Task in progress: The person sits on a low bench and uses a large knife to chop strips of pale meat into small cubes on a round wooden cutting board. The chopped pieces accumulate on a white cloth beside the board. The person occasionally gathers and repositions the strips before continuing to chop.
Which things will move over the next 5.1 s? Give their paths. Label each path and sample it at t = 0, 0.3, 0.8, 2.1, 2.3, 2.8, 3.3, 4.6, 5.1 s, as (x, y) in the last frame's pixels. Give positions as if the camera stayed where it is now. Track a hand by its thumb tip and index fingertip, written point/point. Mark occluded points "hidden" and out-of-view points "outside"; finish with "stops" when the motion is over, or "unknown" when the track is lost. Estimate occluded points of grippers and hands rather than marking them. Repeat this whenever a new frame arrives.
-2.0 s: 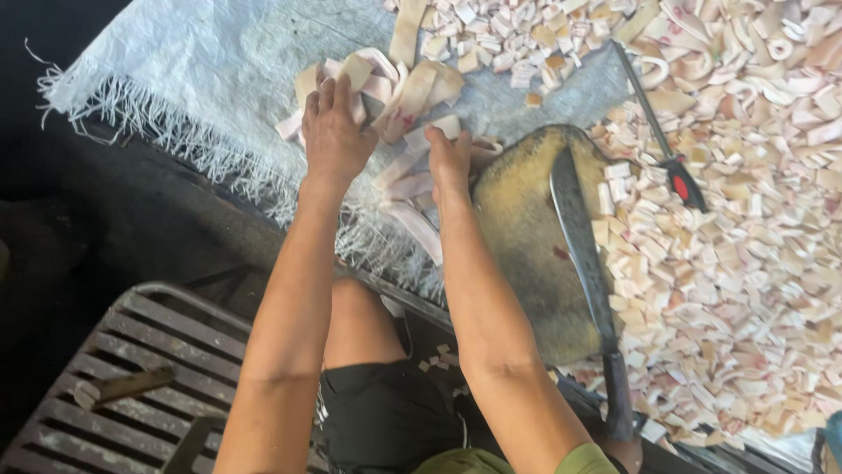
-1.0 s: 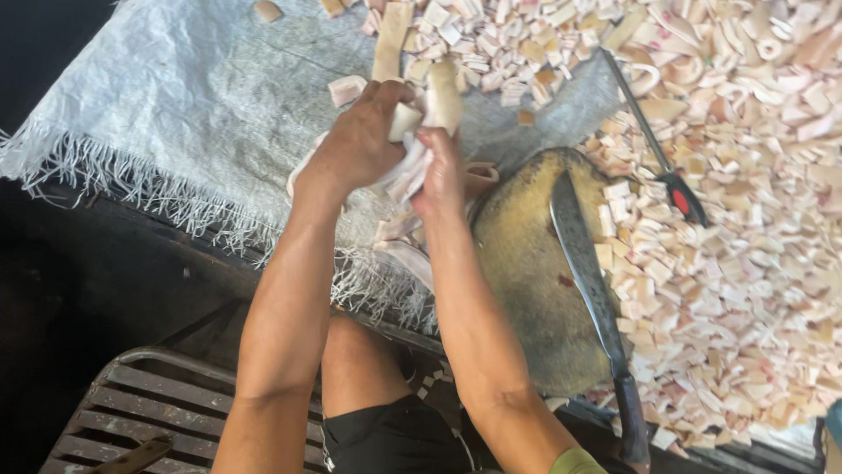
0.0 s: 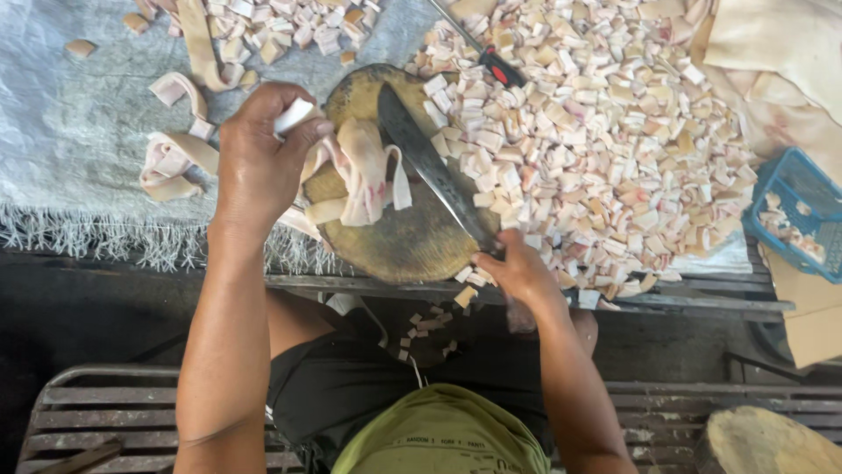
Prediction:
large knife with dark handle: (450, 198) (492, 203) (489, 226) (563, 222) (492, 233) (505, 219) (512, 216) (499, 241) (502, 222)
white meat strip: (295, 116) (431, 226) (436, 250) (440, 245) (437, 246) (443, 241) (450, 235) (448, 220) hidden
white meat strip: (399, 182) (399, 182) (399, 182) (399, 182) (399, 182) (399, 182) (399, 182) (400, 164) (448, 208)
left hand: (327, 126)/(307, 105) (417, 247)/(414, 237) (421, 272)/(426, 241) (427, 263)/(421, 245) (428, 266)/(422, 245) (441, 257)/(433, 237) (453, 249)/(444, 230) (400, 174)/(388, 163) (440, 204)/(448, 194)
right hand: (474, 252)/(499, 228) (510, 267)/(519, 251) (506, 310)/(521, 279) (535, 323)/(554, 295) (517, 322)/(528, 287) (528, 325)/(539, 287) (533, 323)/(545, 287) (527, 326)/(535, 296) (529, 298)/(536, 266)

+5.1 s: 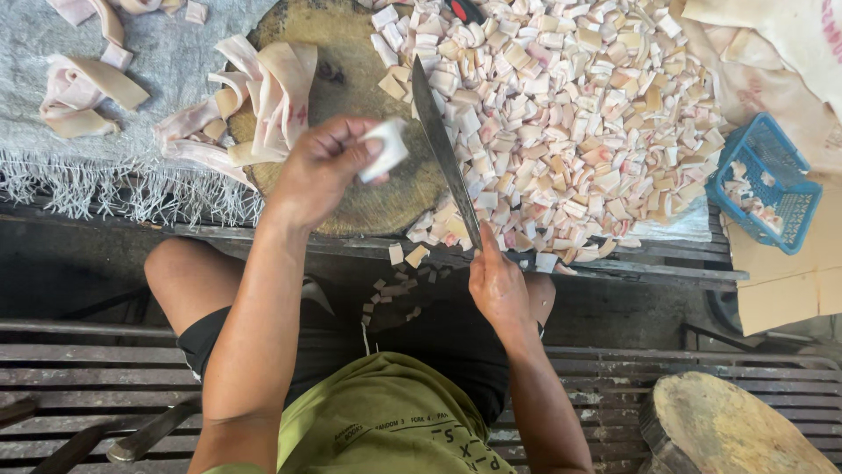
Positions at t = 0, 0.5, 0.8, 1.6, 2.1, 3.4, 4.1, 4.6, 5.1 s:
large knife with dark handle: (453, 175) (461, 174) (476, 168) (485, 157) (447, 162) (410, 186) (427, 176) (434, 184) (432, 176)
bunch of pale meat strips: (276, 100) (276, 100) (276, 100) (276, 100) (276, 100) (276, 100) (276, 100) (276, 100) (255, 80)
white meat strip: (382, 149) (373, 221) (430, 178) (373, 195) (373, 192) (377, 191) (385, 189) (383, 190) hidden
meat strip with red stamp: (293, 92) (293, 92) (293, 92) (293, 92) (293, 92) (293, 92) (293, 92) (293, 92) (274, 76)
left hand: (373, 144)/(384, 134) (348, 209)/(353, 201) (428, 169)/(441, 157) (333, 231)/(329, 195) (333, 218)/(332, 192) (351, 211)/(348, 192) (367, 208)/(362, 189) (321, 164)/(303, 130) (299, 130)/(281, 116)
right hand: (479, 257)/(487, 222) (482, 271)/(491, 233) (487, 260)/(497, 222) (481, 272)/(496, 240) (461, 276)/(472, 237) (441, 285)/(446, 245) (457, 288)/(466, 251) (455, 297)/(467, 258) (465, 267)/(470, 232)

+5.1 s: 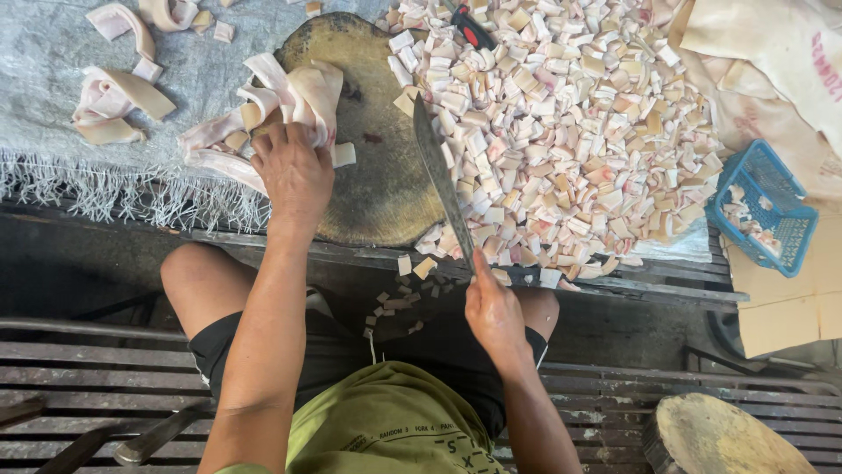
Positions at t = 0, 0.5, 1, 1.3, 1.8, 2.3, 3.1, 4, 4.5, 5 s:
large knife with dark handle: (446, 195) (446, 184) (446, 187) (445, 186) (446, 184) (448, 183) (451, 187) (506, 182) (425, 200) (453, 182)
long white meat strip: hidden hidden hidden (346, 120) (352, 134) (337, 140) (376, 210) (396, 206) (376, 217) (398, 208)
meat strip with red stamp: (316, 100) (342, 100) (313, 109) (334, 122) (347, 132) (348, 140) (341, 140) stops
left hand: (320, 148)/(305, 135) (356, 148)/(344, 134) (319, 134)/(315, 115) (321, 168)/(314, 142) (330, 146)/(321, 132) (323, 132)/(322, 131) (378, 205)/(376, 196) (388, 192)/(372, 147) (354, 237)/(357, 211) (385, 229)/(386, 198)
right hand: (475, 283)/(481, 249) (474, 271)/(479, 234) (470, 271)/(478, 234) (471, 270)/(479, 234) (472, 269)/(480, 231) (474, 268)/(480, 229) (473, 266)/(482, 232) (504, 292)/(525, 263) (478, 289)/(472, 251) (479, 275)/(486, 238)

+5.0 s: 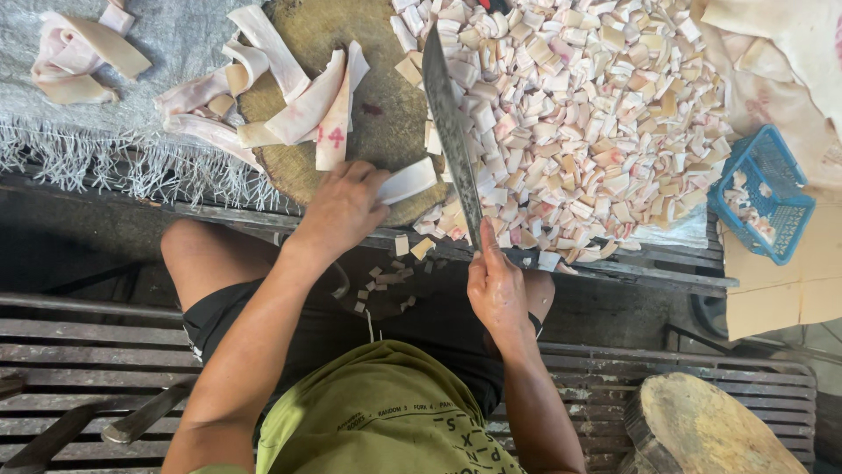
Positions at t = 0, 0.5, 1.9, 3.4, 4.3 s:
large knife with dark handle: (457, 158) (441, 177) (442, 170) (468, 171) (463, 159)
long white meat strip: (399, 184) (378, 195) (387, 190) (391, 189) hidden
left hand: (383, 206)/(385, 173) (336, 231)/(336, 194) (367, 211)/(368, 182) (386, 212)/(379, 180) (349, 161)/(334, 121)
right hand: (479, 257)/(489, 218) (469, 277)/(475, 235) (466, 280)/(477, 238) (470, 294)/(491, 262) (501, 242)/(498, 210)

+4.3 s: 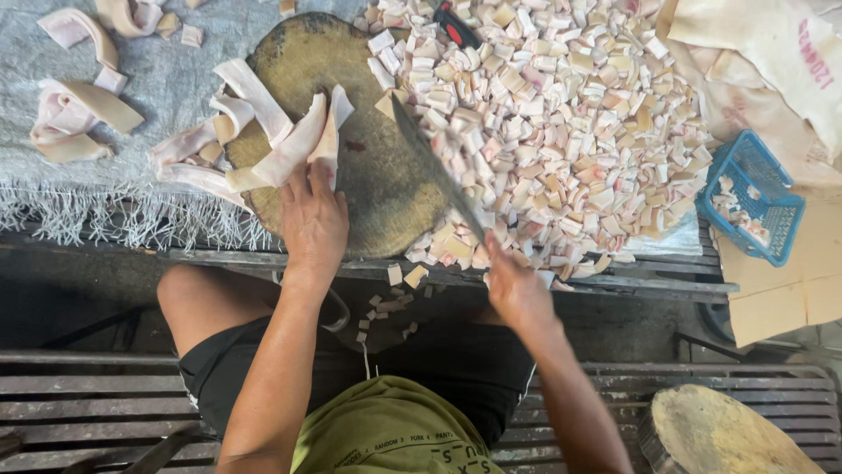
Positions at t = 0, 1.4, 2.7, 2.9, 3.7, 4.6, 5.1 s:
large knife with dark handle: (450, 187) (554, 234) (449, 199) (499, 186) (480, 185) (468, 186) (467, 188)
meat strip with red stamp: (328, 138) (367, 214) (393, 210) (390, 212) (383, 214) (392, 212) (384, 218)
left hand: (340, 198)/(322, 162) (549, 155)/(548, 107) (374, 239)/(370, 202) (356, 247)/(351, 215) (363, 236)/(360, 214) (385, 229)/(377, 211) (372, 230)/(355, 196)
right hand: (494, 265)/(489, 234) (558, 296)/(573, 260) (475, 288)/(484, 249) (492, 290)/(510, 256) (488, 294)/(502, 260) (480, 303)/(496, 270) (470, 308)/(488, 277)

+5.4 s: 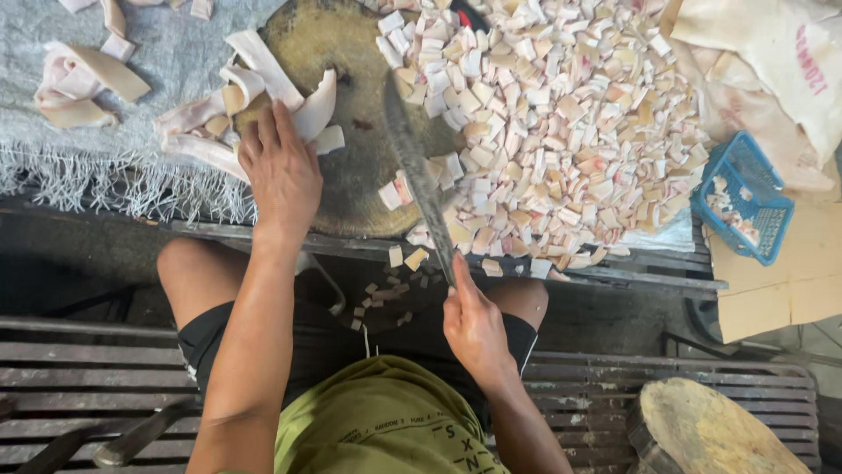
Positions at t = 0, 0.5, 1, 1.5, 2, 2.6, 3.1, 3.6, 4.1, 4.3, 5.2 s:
large knife with dark handle: (424, 195) (448, 188) (455, 183) (421, 182) (425, 189) (420, 188) (414, 190) (407, 196) (410, 213) (439, 193) (408, 193)
curved pale meat strip: (309, 116) (307, 118) (389, 192) (385, 197) (390, 196) (388, 203) (391, 199) (390, 200) hidden hidden hidden
flat tan meat strip: (326, 140) (326, 140) (326, 140) (326, 140) (326, 140) (326, 140) (326, 140) (326, 140) (301, 142) (337, 174) (391, 199)
left hand: (311, 147)/(276, 101) (304, 126)/(303, 125) (359, 219)/(379, 203) (354, 228)/(359, 198) (360, 226)/(359, 198) (376, 231)/(373, 204) (387, 219)/(380, 195) (384, 218)/(371, 189) (315, 170)/(296, 146) (347, 186)/(340, 175) (380, 215)/(381, 188)
right hand: (453, 296)/(461, 257) (469, 274)/(477, 238) (474, 265)/(484, 230) (457, 273)/(466, 235) (453, 278)/(463, 240) (452, 278)/(457, 237) (445, 286)/(448, 244) (438, 296)/(444, 255) (448, 303)/(453, 264) (464, 280)/(471, 244) (443, 287)/(446, 246)

